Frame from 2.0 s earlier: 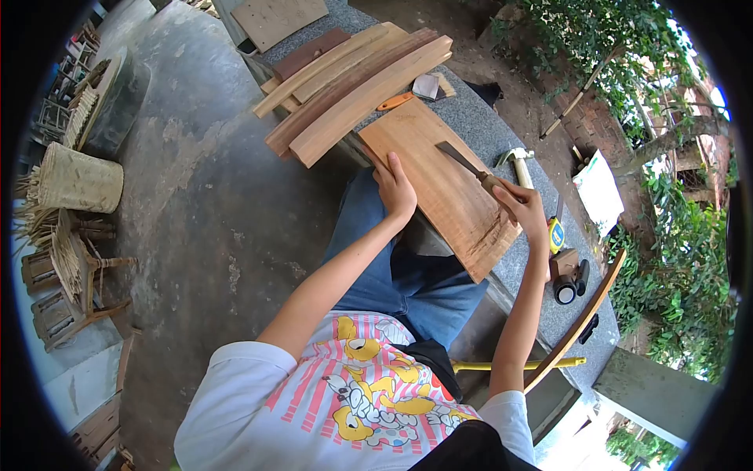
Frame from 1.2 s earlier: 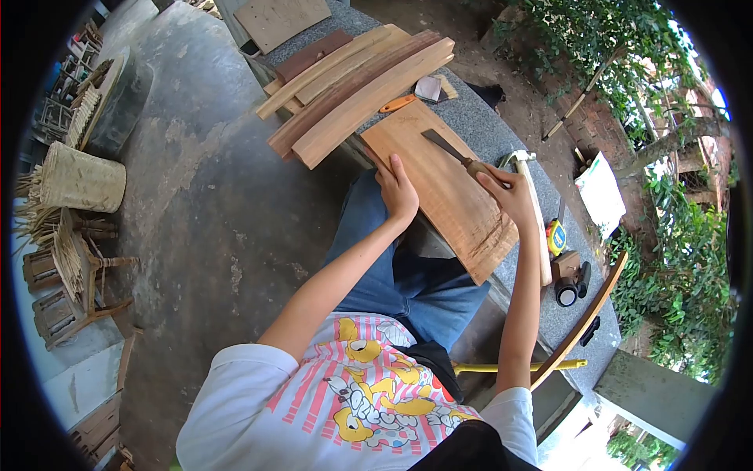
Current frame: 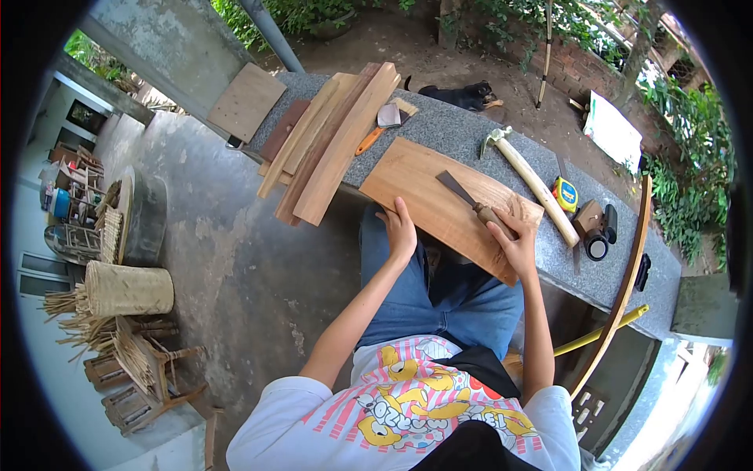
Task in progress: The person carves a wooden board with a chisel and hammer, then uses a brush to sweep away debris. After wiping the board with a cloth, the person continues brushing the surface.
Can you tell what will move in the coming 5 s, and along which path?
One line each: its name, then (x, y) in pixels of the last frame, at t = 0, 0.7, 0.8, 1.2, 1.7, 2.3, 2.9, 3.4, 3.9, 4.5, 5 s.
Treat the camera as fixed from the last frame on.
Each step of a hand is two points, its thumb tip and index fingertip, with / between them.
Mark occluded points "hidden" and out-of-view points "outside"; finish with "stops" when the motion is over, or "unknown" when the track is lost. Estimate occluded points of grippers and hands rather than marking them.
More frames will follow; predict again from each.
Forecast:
wooden-handled chisel: (478, 207) (487, 211) (489, 212) (495, 210) (512, 199) (509, 201) (506, 200) stops
orange-handled paintbrush: (380, 130) (380, 130) (380, 130) (380, 130) (380, 130) (383, 106) (377, 159) (387, 114) (398, 109) (403, 109) (402, 115)
small pale grey cloth: (388, 115) (402, 118) (401, 117) (441, 118) (489, 179) stops
left hand: (399, 198)/(384, 199) (409, 126)/(396, 112) (404, 127)/(394, 113) (433, 126)/(435, 119) (438, 151)/(438, 139) (380, 117)/(380, 107) (384, 154)/(382, 148) (388, 115)/(390, 107) (400, 114)/(401, 108) (409, 106)/(409, 101) (416, 115)/(406, 117)
right hand: (491, 225)/(496, 210) (500, 232)/(504, 215) (501, 232)/(505, 216) (505, 232)/(509, 216) (519, 225)/(525, 209) (518, 225)/(524, 210) (515, 225)/(521, 210) stops

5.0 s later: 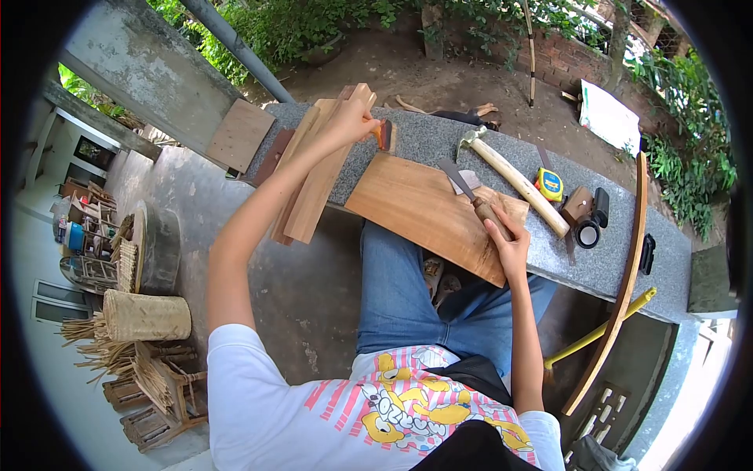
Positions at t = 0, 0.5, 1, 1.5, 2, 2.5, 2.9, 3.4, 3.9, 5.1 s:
orange-handled paintbrush: (379, 132) (368, 123) (365, 119) (385, 101) (389, 87) (369, 105) (364, 127) (372, 103) (392, 88) (397, 99)
left hand: (383, 129)/(375, 133) (364, 113)/(358, 119) (364, 119)/(365, 113) (382, 100)/(387, 96) (384, 90)/(389, 84) (360, 112)/(367, 109) (355, 123)/(364, 120) (364, 100)/(376, 96) (380, 90)/(387, 85) (388, 102)/(393, 98)

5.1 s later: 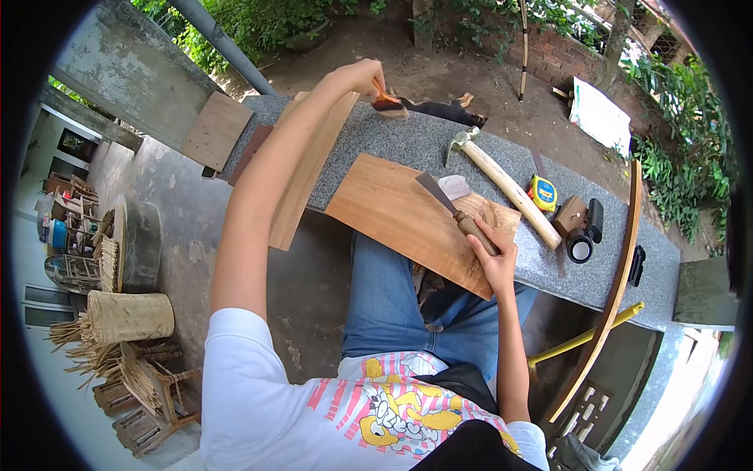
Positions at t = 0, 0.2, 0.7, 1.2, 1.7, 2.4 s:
wooden-handled chisel: (458, 214) (458, 215) (460, 215) (528, 247) (543, 248) (543, 249)
orange-handled paintbrush: (385, 99) (381, 70) (341, 175) (362, 179) (363, 212) (485, 257)
left hand: (374, 99)/(380, 94) (374, 73)/(376, 64) (326, 198)/(332, 214) (351, 205)/(348, 214) (341, 238)/(351, 245) (467, 250)/(462, 259)
right hand: (470, 238)/(478, 220) (471, 239)/(479, 221) (471, 239)/(479, 220) (528, 273)/(542, 258) (547, 271)/(561, 258) (497, 289)/(504, 269)

